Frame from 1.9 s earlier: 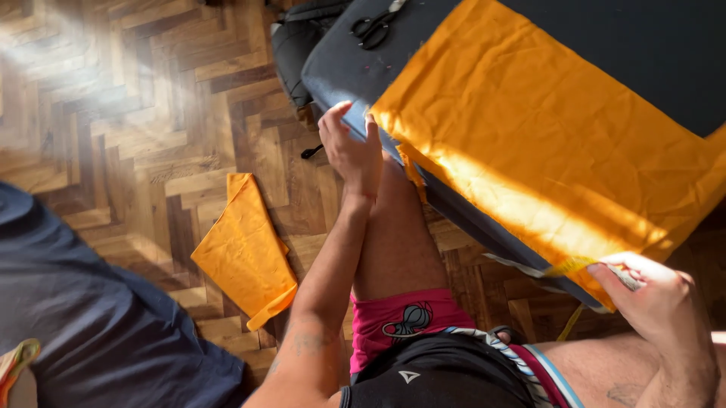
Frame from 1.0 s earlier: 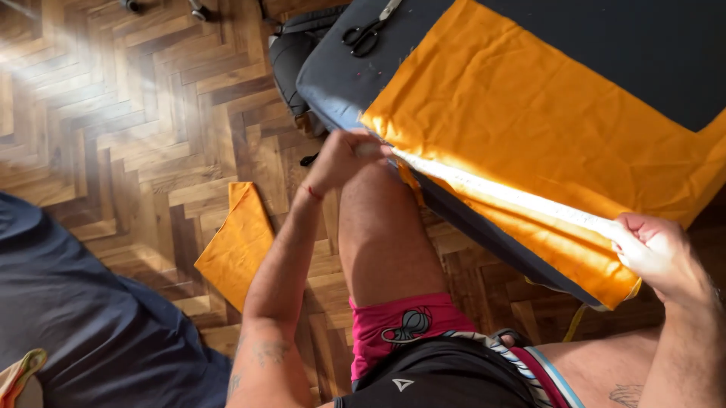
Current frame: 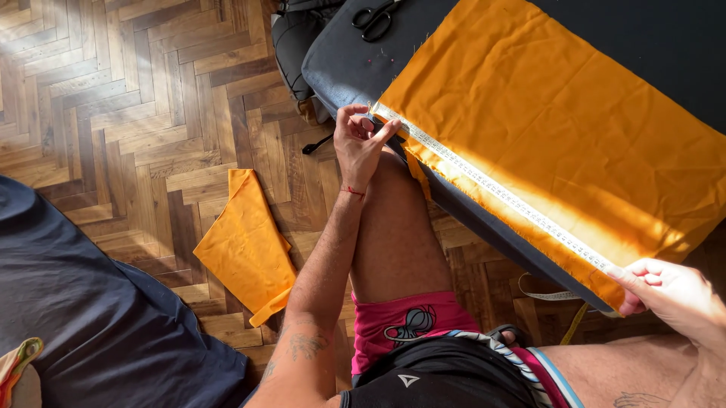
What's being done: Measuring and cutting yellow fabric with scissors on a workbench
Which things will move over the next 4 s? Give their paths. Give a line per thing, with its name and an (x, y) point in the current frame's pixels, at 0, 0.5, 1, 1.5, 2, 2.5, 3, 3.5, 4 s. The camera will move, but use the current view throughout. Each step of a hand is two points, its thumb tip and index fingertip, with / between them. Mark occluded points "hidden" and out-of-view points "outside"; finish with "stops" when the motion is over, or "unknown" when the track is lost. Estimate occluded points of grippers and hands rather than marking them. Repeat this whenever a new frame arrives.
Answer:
white and yellow measuring tape: (505, 195) (516, 196) (523, 202) (503, 193) (505, 203) (586, 255) (452, 167) (498, 206) (499, 207)
black-handled scissors: (383, 14) (383, 14) (383, 14) (383, 14) (383, 14) outside outside (606, 321) (643, 372)
left hand: (394, 122)/(369, 114) (398, 113)/(390, 102) (413, 117)/(391, 103) (423, 138)/(385, 101) (429, 136)/(380, 103) (431, 145)/(383, 108) (434, 146)/(376, 110) (430, 145)/(380, 107) (430, 145)/(380, 104)
right hand: (610, 271)/(623, 300) (632, 280)/(647, 308) (634, 281)/(670, 319) (587, 287)/(610, 271) (553, 242)/(576, 229) (362, 12)/(384, 13) (371, 28)/(381, 37) (560, 312)/(560, 314) (574, 339)/(584, 340)

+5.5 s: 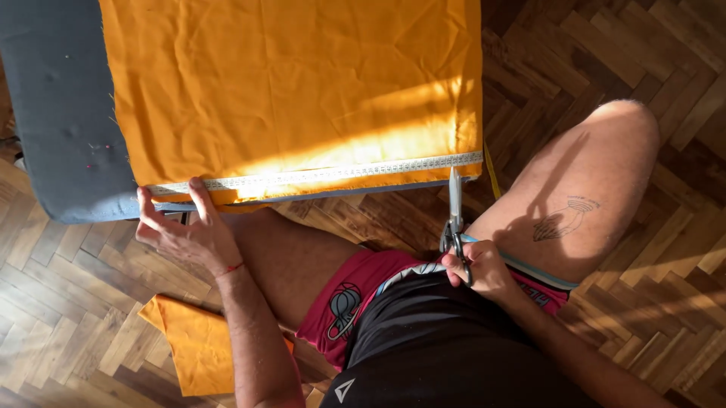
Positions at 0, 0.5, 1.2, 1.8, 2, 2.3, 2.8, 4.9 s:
white and yellow measuring tape: (323, 175) (322, 177) (321, 176) (321, 176) (321, 176) (324, 175) (322, 177) (424, 311)
black-handled scissors: (456, 224) (435, 249) (431, 236) (430, 233) (429, 229) stops
left hand: (192, 181)/(137, 193) (202, 188)/(134, 201) (196, 187)/(134, 199) (193, 184)/(136, 199) (203, 189)/(133, 202) (204, 191)/(127, 214) (199, 187)/(133, 201) (214, 403)/outside
right hand: (437, 256)/(452, 282) (421, 274)/(435, 301) (410, 257)/(426, 287) (410, 253)/(428, 284) stops

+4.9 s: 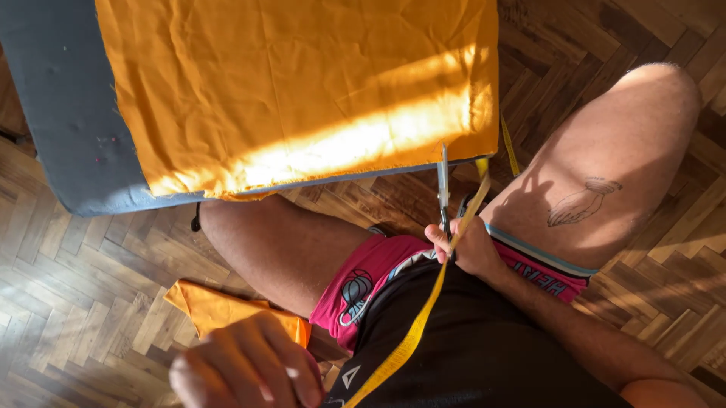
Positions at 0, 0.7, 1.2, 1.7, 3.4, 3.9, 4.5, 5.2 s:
white and yellow measuring tape: (433, 295) (393, 275) (404, 275) (411, 274) (410, 266) (417, 270) (409, 268) (412, 256)
black-handled scissors: (445, 204) (443, 192) (441, 181) (442, 172) (443, 145) (442, 137) (444, 123) (442, 93)
left hand: (215, 390)/(225, 395) outside/(306, 406) outside outside/(292, 404) outside/(298, 403) outside/(284, 403) outside/(294, 404) outside/(312, 403)
right hand: (425, 228)/(443, 261) (439, 236)/(442, 261) (435, 228)/(444, 249) (425, 206)/(438, 243) (424, 164)/(447, 211) (420, 151)/(453, 196) (427, 148)/(418, 151) (431, 111)/(442, 157)

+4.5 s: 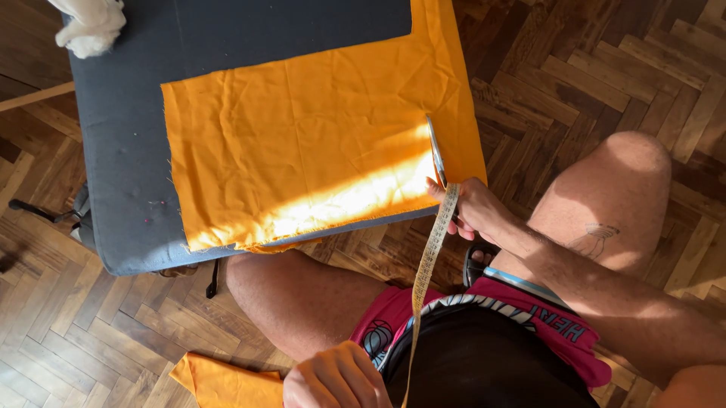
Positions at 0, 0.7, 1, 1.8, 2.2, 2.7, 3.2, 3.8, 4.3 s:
white and yellow measuring tape: (424, 272) (426, 259) (423, 255) (425, 245) (419, 233) (423, 229) (425, 208) (419, 199) (420, 192)
black-handled scissors: (440, 170) (436, 147) (435, 140) (429, 124) (428, 115) (426, 108) (425, 95) (420, 80) (419, 71)
left hand: outside outside/(348, 405) (332, 407)/(352, 403) (341, 397)/(366, 396) (355, 395)/(367, 385) (357, 386)/(372, 379) (364, 379)/(379, 369) (372, 366)/(382, 356) (373, 353)/(383, 345)
right hand: (428, 191)/(421, 196) (428, 161)/(442, 198) (426, 165)/(421, 183) (409, 125)/(440, 167) (409, 123)/(434, 163) (408, 111)/(434, 151) (406, 97)/(431, 143) (404, 79)/(431, 119) (399, 65)/(430, 100)

